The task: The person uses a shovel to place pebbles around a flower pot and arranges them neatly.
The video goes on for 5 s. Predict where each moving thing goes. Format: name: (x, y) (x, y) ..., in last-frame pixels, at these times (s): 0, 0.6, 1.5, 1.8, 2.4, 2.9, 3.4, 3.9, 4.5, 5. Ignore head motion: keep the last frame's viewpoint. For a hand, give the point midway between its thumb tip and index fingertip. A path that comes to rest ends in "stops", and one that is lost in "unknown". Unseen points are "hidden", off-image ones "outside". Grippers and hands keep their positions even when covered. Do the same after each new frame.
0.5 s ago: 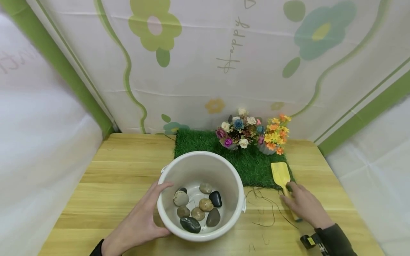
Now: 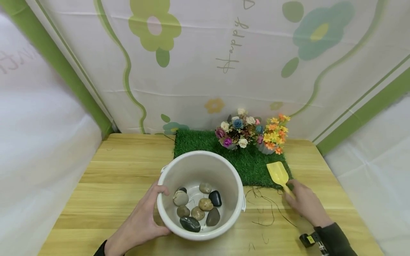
yellow plastic shovel: (282, 180) (276, 170) (228, 169) (217, 175) (207, 181) (200, 184) (197, 187) (197, 189) (193, 191) (193, 191)
right hand: (288, 191) (289, 184) (246, 172) (231, 175) (215, 178) (207, 179) (204, 180) (202, 185) (197, 187) (199, 187)

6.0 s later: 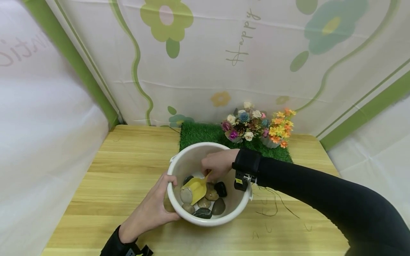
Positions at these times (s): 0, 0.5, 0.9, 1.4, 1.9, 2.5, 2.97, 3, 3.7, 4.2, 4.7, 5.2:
yellow plastic shovel: (201, 184) (202, 184) (202, 187) (204, 186) (209, 187) (213, 183) (229, 172) (232, 170) (275, 151) (296, 155) (302, 162) (300, 160)
pale gray-white pebble: (186, 196) (186, 194) (186, 198) (186, 195) (189, 197) (192, 189) (208, 175) (210, 173) (256, 146) (281, 148) (288, 153) (287, 153)
right hand: (209, 181) (210, 181) (210, 186) (214, 184) (222, 184) (226, 180) (245, 171) (248, 170) (298, 154) (317, 162) (320, 170) (314, 169)

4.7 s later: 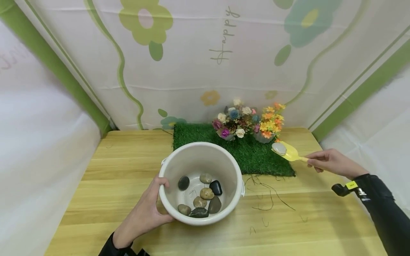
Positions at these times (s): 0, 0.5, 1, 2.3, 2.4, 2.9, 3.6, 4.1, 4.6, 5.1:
yellow plastic shovel: (293, 155) (292, 154) (293, 152) (308, 152) (310, 149) (301, 129) (263, 132) (239, 141) (218, 154) (203, 164)
right hand: (311, 162) (306, 162) (305, 160) (323, 161) (325, 158) (320, 142) (282, 138) (258, 144) (232, 154) (214, 161)

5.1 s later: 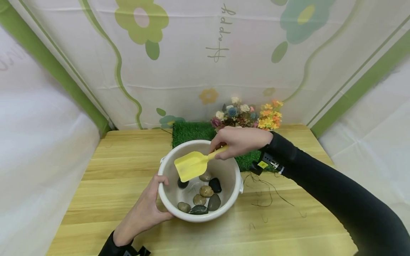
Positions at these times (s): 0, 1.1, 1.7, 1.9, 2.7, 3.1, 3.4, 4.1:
yellow plastic shovel: (201, 161) (196, 180) (193, 189) (193, 190) (193, 192) (194, 191) (195, 190) (198, 187)
right hand: (212, 159) (205, 174) (202, 182) (201, 185) (203, 186) (204, 185) (206, 183) (206, 181)

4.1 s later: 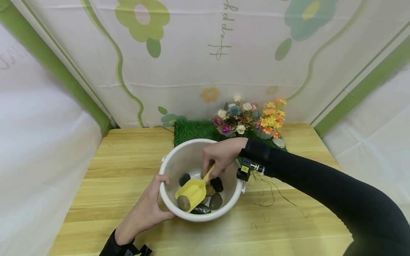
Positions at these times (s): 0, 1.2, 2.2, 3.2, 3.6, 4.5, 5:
yellow plastic shovel: (199, 187) (206, 178) (216, 168) (252, 144) (268, 140) (286, 145) (289, 149)
smooth gray-brown pebble: (183, 203) (186, 191) (194, 175) (231, 144) (248, 136) (269, 139) (273, 142)
right hand: (208, 181) (220, 171) (231, 162) (272, 143) (288, 141) (306, 148) (307, 154)

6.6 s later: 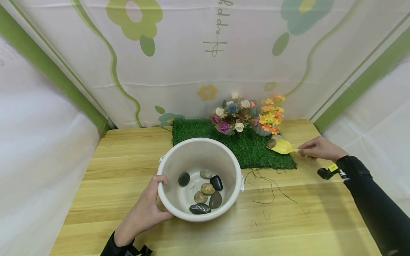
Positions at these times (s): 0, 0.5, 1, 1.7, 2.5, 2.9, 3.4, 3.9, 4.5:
yellow plastic shovel: (288, 149) (289, 147) (290, 146) (289, 143) (290, 143) (293, 145) (298, 145) (301, 139) (283, 133)
right hand: (302, 152) (301, 150) (302, 149) (302, 147) (303, 146) (307, 148) (312, 148) (320, 145) (307, 137)

